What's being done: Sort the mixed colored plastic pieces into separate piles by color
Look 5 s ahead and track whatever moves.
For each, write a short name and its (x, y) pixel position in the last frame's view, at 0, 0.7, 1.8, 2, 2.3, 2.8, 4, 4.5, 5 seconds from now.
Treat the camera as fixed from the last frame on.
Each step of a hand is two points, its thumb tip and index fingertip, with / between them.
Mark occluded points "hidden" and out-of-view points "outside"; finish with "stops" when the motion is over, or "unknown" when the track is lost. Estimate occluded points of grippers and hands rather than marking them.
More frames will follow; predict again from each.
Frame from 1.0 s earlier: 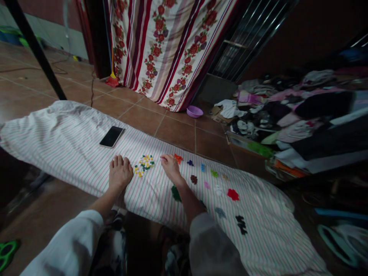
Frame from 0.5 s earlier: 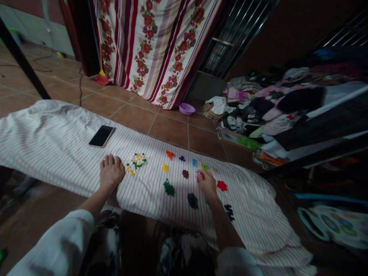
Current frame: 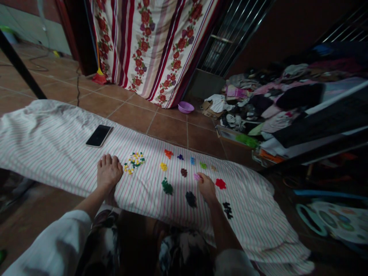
small white plastic piece: hidden hidden hidden (136, 152) (142, 152) (176, 163) (197, 173) hidden hidden
right hand: (201, 180)/(197, 174) (187, 172)/(184, 169) (137, 153)/(135, 153) (137, 152)/(136, 152) (143, 154)/(141, 152) (177, 166)/(175, 164) (199, 175)/(196, 173) (199, 175)/(195, 174) (199, 176)/(192, 171)

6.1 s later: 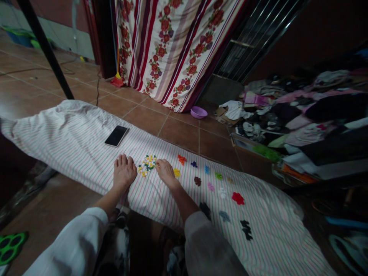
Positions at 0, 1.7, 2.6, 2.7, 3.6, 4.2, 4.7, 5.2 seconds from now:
small gray plastic piece: hidden hidden hidden hidden hidden (152, 160) (169, 171) (189, 192)
left hand: (134, 165)/(131, 160) (134, 166)/(131, 162) (134, 165)/(132, 161) (134, 165)/(131, 161) (133, 165)/(131, 159) (134, 164)/(131, 159) (132, 167)/(130, 160) (133, 180)/(129, 168)
right hand: (158, 166)/(155, 165) (236, 183)/(232, 180) unknown

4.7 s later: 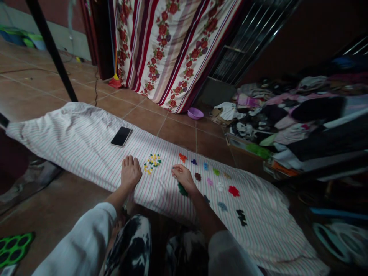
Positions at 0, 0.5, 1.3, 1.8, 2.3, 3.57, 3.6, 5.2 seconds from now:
small gray plastic piece: (173, 168) (192, 186) (215, 209) hidden hidden hidden hidden hidden
left hand: (138, 165)/(136, 159) (140, 178)/(135, 166) unknown
right hand: (172, 170)/(173, 169) (193, 187)/(193, 186) (217, 212)/(213, 207) (210, 204)/(203, 198) (214, 199)/(208, 196) (159, 171)/(154, 168) (159, 171)/(155, 168) (226, 192)/(222, 188)

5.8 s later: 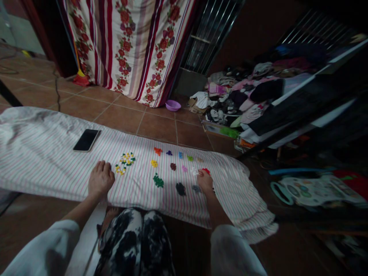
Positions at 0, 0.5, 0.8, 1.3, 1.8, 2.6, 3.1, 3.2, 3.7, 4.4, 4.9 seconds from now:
small white plastic piece: hidden hidden hidden hidden hidden hidden (132, 159) (135, 158) (167, 159) (196, 168) hidden

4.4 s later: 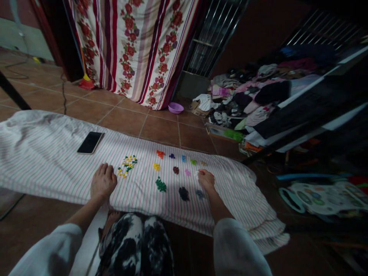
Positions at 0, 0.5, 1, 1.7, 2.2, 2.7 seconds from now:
right hand: (201, 174)/(198, 171) (201, 177)/(197, 171) (203, 180)/(198, 172) (213, 178)/(210, 176) (204, 180)/(202, 177) (210, 177)/(208, 178)

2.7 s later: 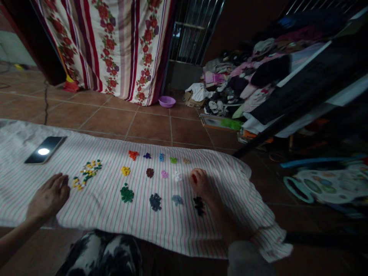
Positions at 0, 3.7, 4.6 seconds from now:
right hand: (192, 176)/(190, 177) (184, 178)/(181, 178) (174, 176)/(176, 170)

